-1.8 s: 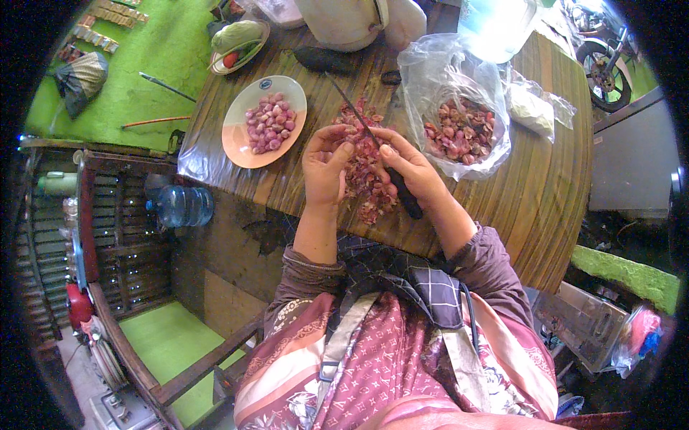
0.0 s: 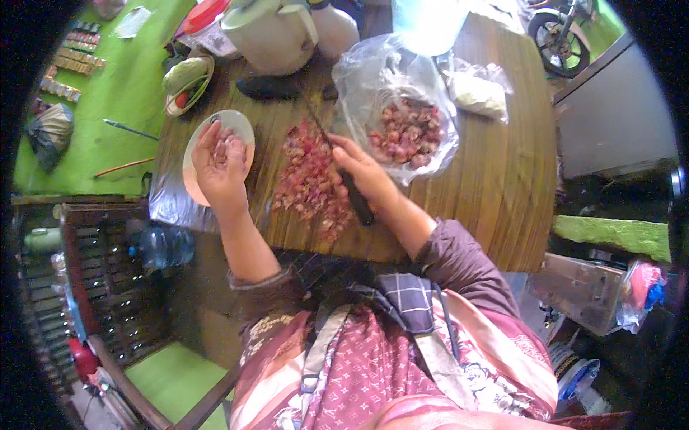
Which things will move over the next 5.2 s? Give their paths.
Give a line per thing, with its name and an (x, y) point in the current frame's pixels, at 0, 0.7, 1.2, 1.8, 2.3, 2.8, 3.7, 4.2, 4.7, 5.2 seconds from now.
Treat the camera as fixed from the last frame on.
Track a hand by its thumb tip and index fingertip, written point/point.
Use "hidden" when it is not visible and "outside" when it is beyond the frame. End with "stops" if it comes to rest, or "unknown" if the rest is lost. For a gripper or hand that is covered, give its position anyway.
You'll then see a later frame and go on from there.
black-handled knife: (335, 154) (333, 140) (338, 143) (334, 146) (336, 144) (355, 130) (354, 144) (354, 146) (332, 153) (321, 163)
small pale purple shallot: hidden (275, 197) (275, 197) (275, 197) (275, 197) (275, 197) (275, 196) (211, 179) hidden hidden
left hand: (239, 143)/(226, 130) (437, 169)/(435, 147) (459, 156)/(461, 143) (414, 139)/(418, 131) (426, 135)/(430, 120) (455, 122)/(458, 115) (275, 192)/(270, 189) (231, 169)/(225, 161) (299, 153)/(297, 138) (303, 153)/(299, 140)
right hand: (334, 149)/(326, 137) (335, 153)/(332, 138) (339, 147)/(334, 137) (337, 155)/(336, 144) (338, 151)/(340, 146) (365, 127)/(363, 149) (356, 135)/(351, 135) (355, 135)/(351, 144) (338, 155)/(325, 144) (326, 168)/(318, 141)

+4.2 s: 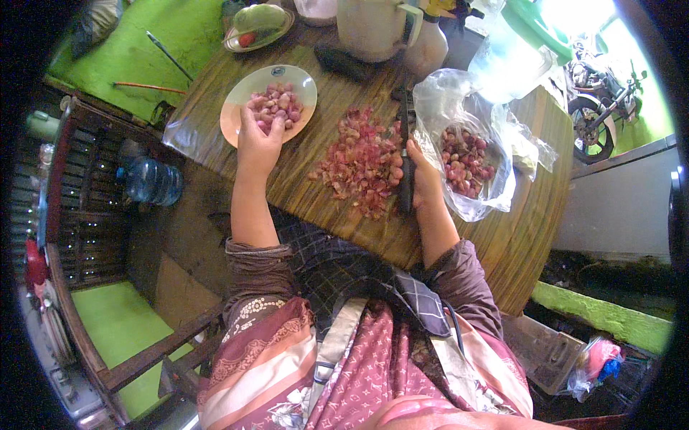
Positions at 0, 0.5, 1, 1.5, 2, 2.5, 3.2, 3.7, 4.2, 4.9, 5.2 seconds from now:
black-handled knife: (405, 149) (389, 147) (379, 152) (374, 155) (374, 153) (382, 157) (396, 143) (381, 153) (393, 142) (371, 150) (382, 151)
small red shallot: hidden (361, 129) (364, 132) (359, 136) (364, 143) (377, 146) (359, 133) (366, 134) (372, 140) (363, 138) (360, 140)
left hand: (286, 121)/(282, 112) (362, 134)/(365, 120) (364, 136)/(364, 123) (359, 137)/(357, 123) (368, 144)/(364, 134) (374, 153)/(370, 139) (361, 139)/(360, 125) (366, 139)/(365, 132) (368, 141)/(375, 132) (362, 144)/(364, 138) (359, 142)/(360, 134)
right hand: (411, 141)/(402, 147) (396, 151)/(383, 137) (385, 158)/(382, 132) (379, 165)/(376, 136) (378, 165)/(378, 140) (384, 156)/(379, 144) (401, 145)/(391, 140) (388, 157)/(375, 138) (402, 148)/(386, 139) (378, 164)/(373, 142) (389, 154)/(376, 140)

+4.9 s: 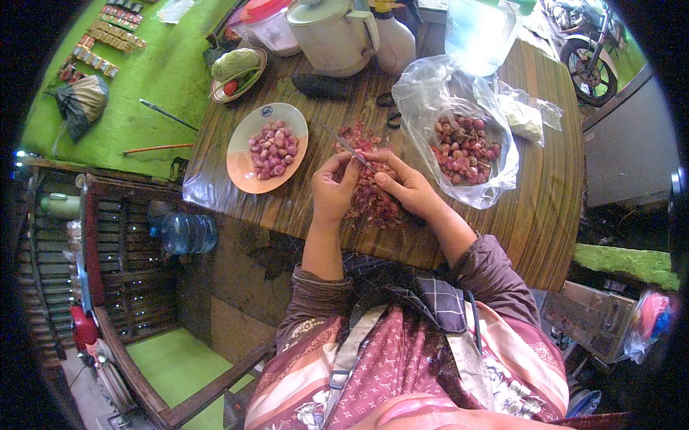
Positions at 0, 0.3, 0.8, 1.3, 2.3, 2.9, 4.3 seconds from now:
black-handled knife: (368, 164) (378, 163) (379, 162) (381, 159) (385, 166) (376, 147) (379, 155)
left hand: (358, 161)/(359, 154) (355, 160)/(355, 152) (357, 164)/(355, 148) (358, 167)/(351, 150) (321, 130)/(309, 110) (476, 127)/(470, 122) (378, 157)/(372, 147)
right hand: (377, 177)/(369, 156) (385, 165)/(371, 154) (385, 164)/(371, 153) (387, 158)/(375, 148) (385, 158)/(376, 150) (385, 162)/(371, 156) (386, 168)/(382, 148)

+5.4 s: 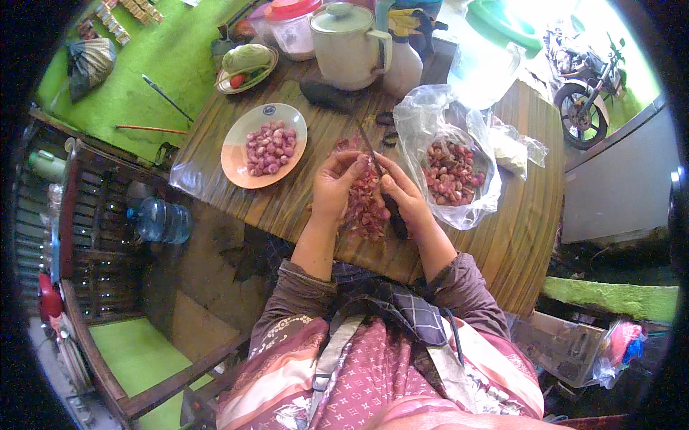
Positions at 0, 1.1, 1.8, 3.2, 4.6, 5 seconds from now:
black-handled knife: (379, 172) (380, 171) (384, 167) (381, 189) (374, 175) (375, 172)
small red shallot: (365, 157) (366, 170) (349, 159) (371, 169) (366, 167) (362, 165)
left hand: (362, 162)/(360, 155) (361, 173)/(364, 163) (347, 162)/(350, 150) (370, 173)/(366, 164) (364, 172)/(362, 160) (363, 171)/(357, 160)

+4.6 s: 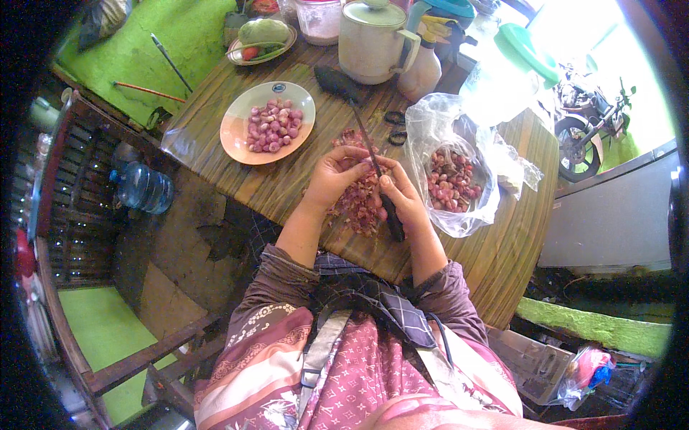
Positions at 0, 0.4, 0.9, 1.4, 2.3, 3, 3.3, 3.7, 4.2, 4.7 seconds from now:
black-handled knife: (378, 170) (379, 168) (380, 168) (377, 173) (377, 167) (376, 169) (378, 167) (379, 167) (391, 159) (392, 162)
left hand: (367, 166)/(366, 154) (367, 165)/(362, 153) (367, 162)/(363, 153) (367, 160)/(364, 153) (363, 163)/(363, 153) (364, 163)/(362, 152) (363, 162)/(361, 149) (361, 165)/(361, 153) (288, 131)/(283, 119) (334, 175)/(335, 160)
right hand: (383, 175)/(376, 161) (385, 173)/(376, 160) (384, 176)/(376, 161) (381, 176)/(374, 160) (382, 174)/(376, 160) (384, 173)/(372, 158) (385, 170)/(375, 155) (383, 172)/(376, 156) (394, 163)/(389, 148) (394, 164)/(394, 147)

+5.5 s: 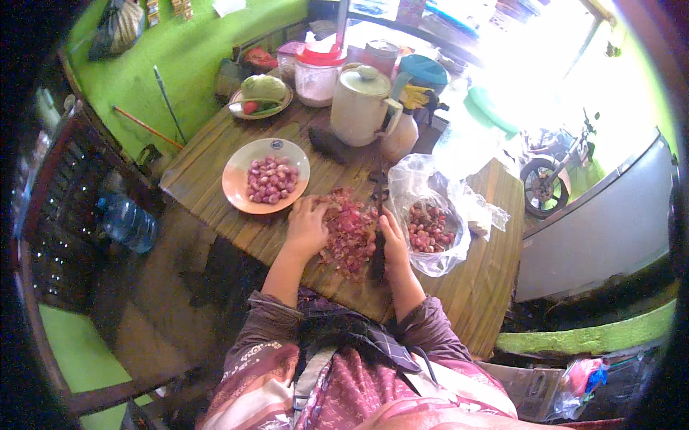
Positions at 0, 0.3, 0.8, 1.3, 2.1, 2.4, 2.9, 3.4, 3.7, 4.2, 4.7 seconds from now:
black-handled knife: (380, 217) (388, 213) (389, 216) (387, 220) (394, 210) (377, 248) hidden hidden hidden (368, 213) (361, 216)
small red shallot: hidden hidden hidden hidden hidden hidden hidden hidden (432, 209) (361, 204) (353, 210)
pile of shallot skins: (348, 232) (348, 232) (352, 234) (347, 232) (345, 223) (358, 215) stops
left hand: (323, 222)/(325, 207) (320, 220)/(319, 212) (347, 233)/(346, 219) (325, 215)/(327, 204) (364, 212)/(365, 196) (409, 206)/(416, 196) (417, 242)/(422, 230) (418, 243)/(418, 235) (427, 226)/(430, 217) (360, 207)/(358, 197) (357, 212)/(354, 204)
right hand: (382, 216)/(380, 206) (390, 214)/(388, 202) (392, 213)/(385, 207) (389, 214)/(380, 212) (399, 209)/(393, 201) (379, 213)/(374, 205) (357, 218)/(357, 213) (360, 218)/(361, 210) (366, 216)/(365, 206) (373, 217)/(366, 206) (365, 227)/(365, 208)

